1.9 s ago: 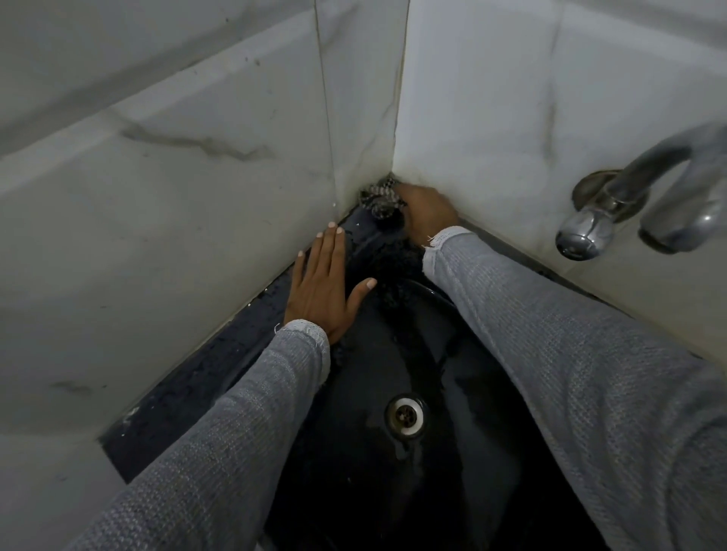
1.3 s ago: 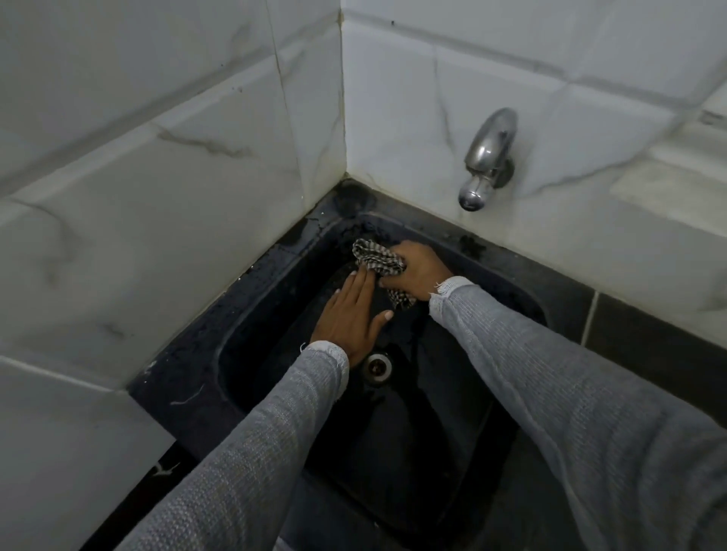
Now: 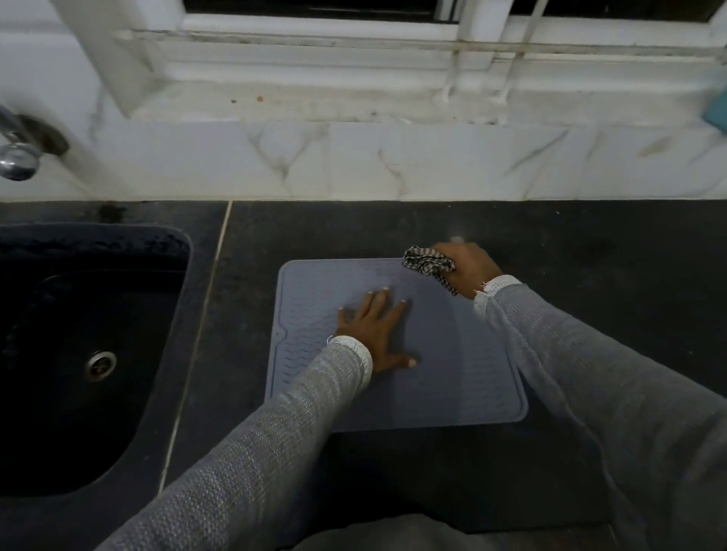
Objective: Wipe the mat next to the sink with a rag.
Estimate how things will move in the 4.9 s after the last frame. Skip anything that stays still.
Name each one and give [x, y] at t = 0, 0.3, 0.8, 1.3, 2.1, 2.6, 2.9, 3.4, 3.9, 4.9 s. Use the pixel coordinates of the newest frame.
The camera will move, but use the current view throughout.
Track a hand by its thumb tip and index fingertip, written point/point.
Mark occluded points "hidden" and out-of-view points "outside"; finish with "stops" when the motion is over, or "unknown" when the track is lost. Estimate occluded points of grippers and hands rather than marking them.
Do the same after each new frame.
black-and-white checkered rag: [429, 262] [461, 255] [447, 285] [433, 274] [453, 264] [443, 266] [410, 278] [388, 278] [375, 277] [363, 277]
left hand: [415, 362]/[405, 297] [416, 387]/[418, 314] stops
right hand: [433, 267]/[429, 267] [469, 261]/[462, 255] [453, 297]/[443, 276] [438, 284]/[431, 266] [462, 263]/[464, 268] [450, 265]/[455, 267] [413, 281]/[410, 267] [392, 280]/[388, 265] [374, 269]/[373, 263] [361, 274]/[361, 266]

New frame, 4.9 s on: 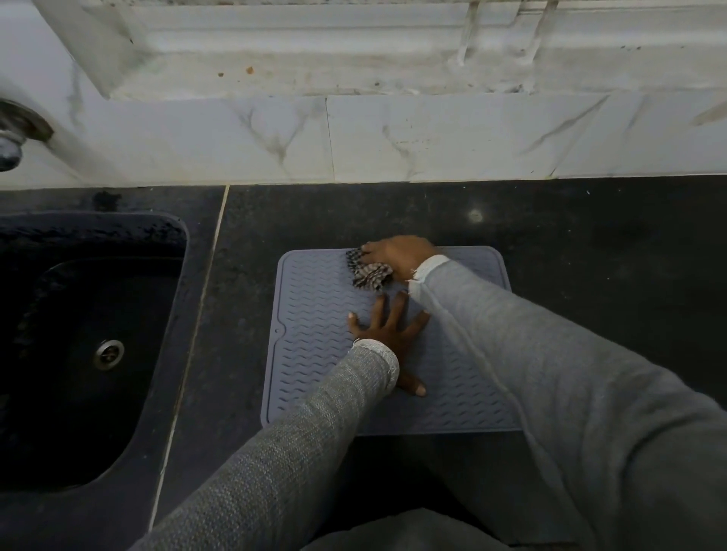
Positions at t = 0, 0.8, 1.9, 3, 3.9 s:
black-and-white checkered rag: [368, 269] [386, 272] [397, 274] [359, 264] [340, 274]
left hand: [422, 392]/[424, 310] [422, 392]/[426, 309] [423, 392]/[424, 311] [375, 388]/[381, 311] [377, 388]/[381, 310]
right hand: [366, 267]/[366, 257] [392, 275]/[385, 265] [397, 275]/[388, 263] [363, 261]/[368, 263] [340, 273]/[336, 268]

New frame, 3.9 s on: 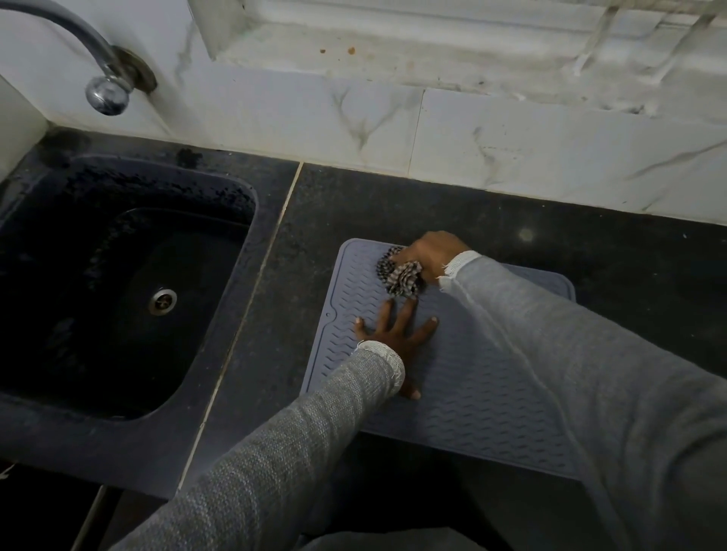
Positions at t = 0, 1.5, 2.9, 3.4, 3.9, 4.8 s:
black-and-white checkered rag: [399, 273] [359, 279] hidden hidden [389, 302] [448, 300]
right hand: [400, 272]/[395, 266] [362, 283]/[348, 268] unknown

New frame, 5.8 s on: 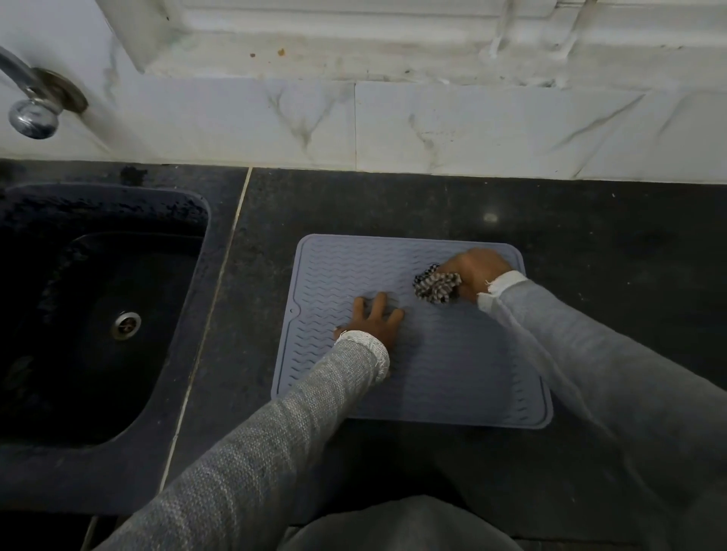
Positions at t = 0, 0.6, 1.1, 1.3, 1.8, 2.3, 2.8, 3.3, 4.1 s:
black-and-white checkered rag: [436, 284] [435, 285] [450, 282] [438, 291] [458, 296] [461, 296] [465, 289] [455, 290] [505, 310]
left hand: [386, 375]/[399, 312] [386, 358]/[398, 310] [395, 322]/[398, 309] [396, 317]/[398, 306] [395, 321]/[397, 305] [394, 328]/[398, 305] [392, 340]/[400, 306] [392, 340]/[400, 309] [393, 328]/[399, 307]
right hand: [442, 286]/[436, 277] [440, 289]/[432, 274] [452, 286]/[449, 276] [445, 305]/[431, 280] [467, 310]/[454, 286] [472, 305]/[459, 285] [474, 302]/[460, 278] [457, 295]/[452, 277] [509, 320]/[502, 303]

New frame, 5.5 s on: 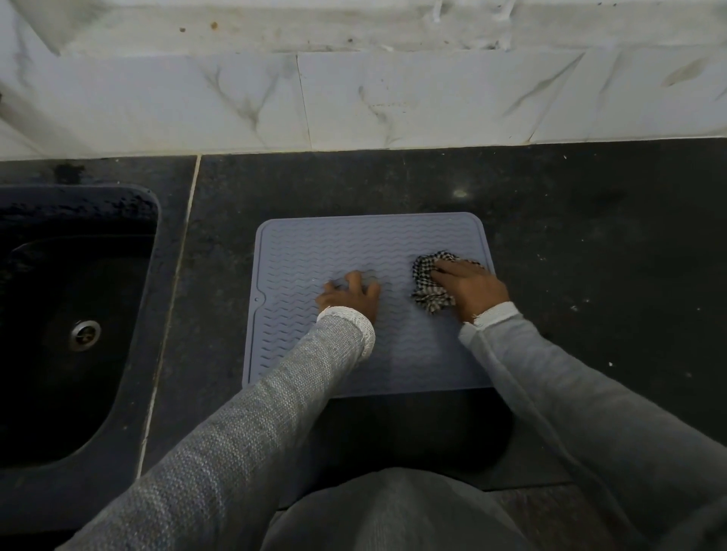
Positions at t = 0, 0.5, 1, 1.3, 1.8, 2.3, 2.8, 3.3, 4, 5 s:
black-and-white checkered rag: [435, 282] [395, 286] [398, 269] [426, 278] [418, 281] [415, 284] [408, 284] [401, 284] [353, 283] [375, 279]
left hand: [366, 300]/[366, 289] [361, 325]/[368, 288] [360, 328]/[367, 290] [360, 332]/[366, 287] [360, 331]/[365, 287] [359, 331]/[365, 286] [359, 329]/[364, 286] [361, 326]/[366, 288] [357, 351]/[347, 299] [357, 350]/[340, 302]
right hand: [443, 302]/[432, 276] [404, 293]/[392, 274] [399, 275]/[396, 261] [437, 281]/[422, 269] [429, 281]/[418, 272] [425, 288]/[410, 276] [419, 289]/[400, 278] [408, 287]/[392, 279] [360, 290]/[344, 280] [374, 276]/[370, 274]

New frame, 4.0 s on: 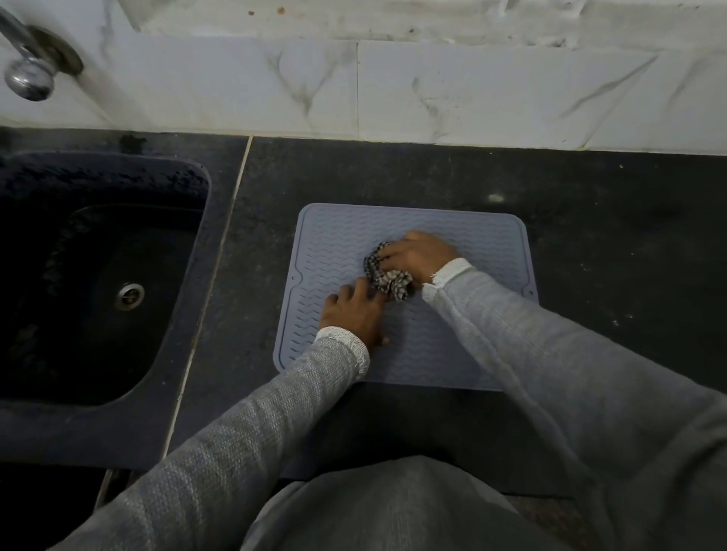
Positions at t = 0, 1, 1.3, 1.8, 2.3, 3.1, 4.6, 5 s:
black-and-white checkered rag: [387, 273] [410, 270] [409, 281] [391, 280] [419, 279] [368, 277] [381, 281] [337, 282]
left hand: [385, 339]/[380, 287] [385, 338]/[373, 290] [385, 337]/[373, 289] [383, 338]/[373, 289] [359, 336]/[349, 290] [350, 336]/[349, 292] stops
right hand: [394, 280]/[379, 269] [410, 267]/[406, 266] [414, 283]/[396, 276] [399, 276]/[381, 272] [426, 282]/[410, 276] [369, 273]/[367, 266] [388, 280]/[377, 275] [333, 277]/[333, 272]

